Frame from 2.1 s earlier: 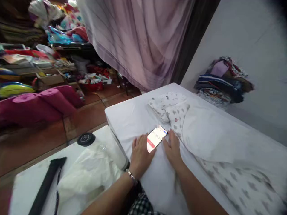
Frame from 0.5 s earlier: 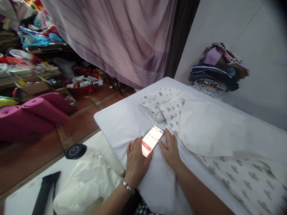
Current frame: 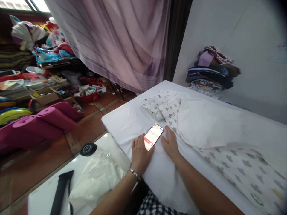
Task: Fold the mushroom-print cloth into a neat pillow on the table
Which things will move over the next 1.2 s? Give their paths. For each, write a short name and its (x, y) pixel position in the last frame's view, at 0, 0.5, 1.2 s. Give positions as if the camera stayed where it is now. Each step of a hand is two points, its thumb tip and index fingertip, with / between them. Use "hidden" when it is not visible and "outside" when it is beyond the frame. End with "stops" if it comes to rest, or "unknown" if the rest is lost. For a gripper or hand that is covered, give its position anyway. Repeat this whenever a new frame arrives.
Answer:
left hand: (150, 146)/(145, 135) (151, 145)/(145, 134) (185, 145)/(181, 136)
right hand: (162, 136)/(165, 127) (176, 179)/(168, 169) outside

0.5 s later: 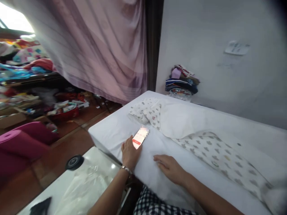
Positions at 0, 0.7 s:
left hand: (139, 145)/(133, 136) (165, 137)/(162, 132)
right hand: (160, 163)/(153, 158) outside/(283, 189)

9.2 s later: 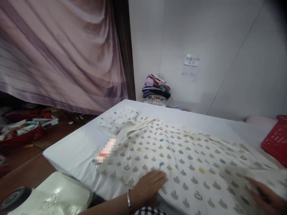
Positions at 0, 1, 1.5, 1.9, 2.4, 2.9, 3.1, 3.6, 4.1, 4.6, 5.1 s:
white mushroom-print cloth: (188, 164) (204, 166) (209, 174) (211, 170) (202, 166) (205, 172) (205, 173) (208, 176) (215, 178) (208, 179) (206, 178)
left hand: (160, 192)/(169, 181) (174, 199)/(178, 190) (151, 149)/(153, 144) (152, 132)/(151, 131) (157, 126)/(158, 128) (160, 137)/(163, 137) (160, 138)/(164, 137) (165, 145)/(165, 138) (148, 136)/(150, 132) (138, 139)/(139, 135) (138, 147)/(141, 142)

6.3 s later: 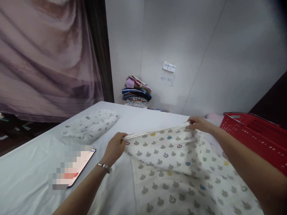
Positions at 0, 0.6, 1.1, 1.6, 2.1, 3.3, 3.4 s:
white mushroom-print cloth: (184, 167) (183, 172) (181, 177) (178, 172) (163, 150) (171, 158) (168, 158)
left hand: (123, 140)/(128, 137) (118, 138)/(122, 137) (117, 140)/(121, 137) (119, 140)/(121, 140) (112, 104)/(115, 103) (141, 151)/(146, 151) (129, 149)/(134, 145)
right hand: (187, 128)/(188, 126) (188, 132)/(188, 134) (185, 148)/(185, 147) (187, 137)/(187, 139) (192, 107)/(192, 108) (163, 162)/(161, 156) (168, 164)/(167, 156)

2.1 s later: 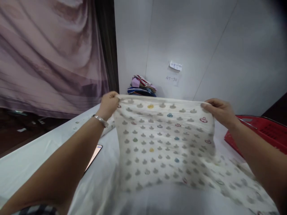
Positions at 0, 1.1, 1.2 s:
white mushroom-print cloth: (168, 149) (176, 158) (173, 157)
left hand: (119, 101)/(121, 100) (146, 148)/(151, 149) (135, 145)/(139, 142)
right hand: (200, 107)/(200, 108) (167, 160)/(166, 155) (173, 163)/(172, 155)

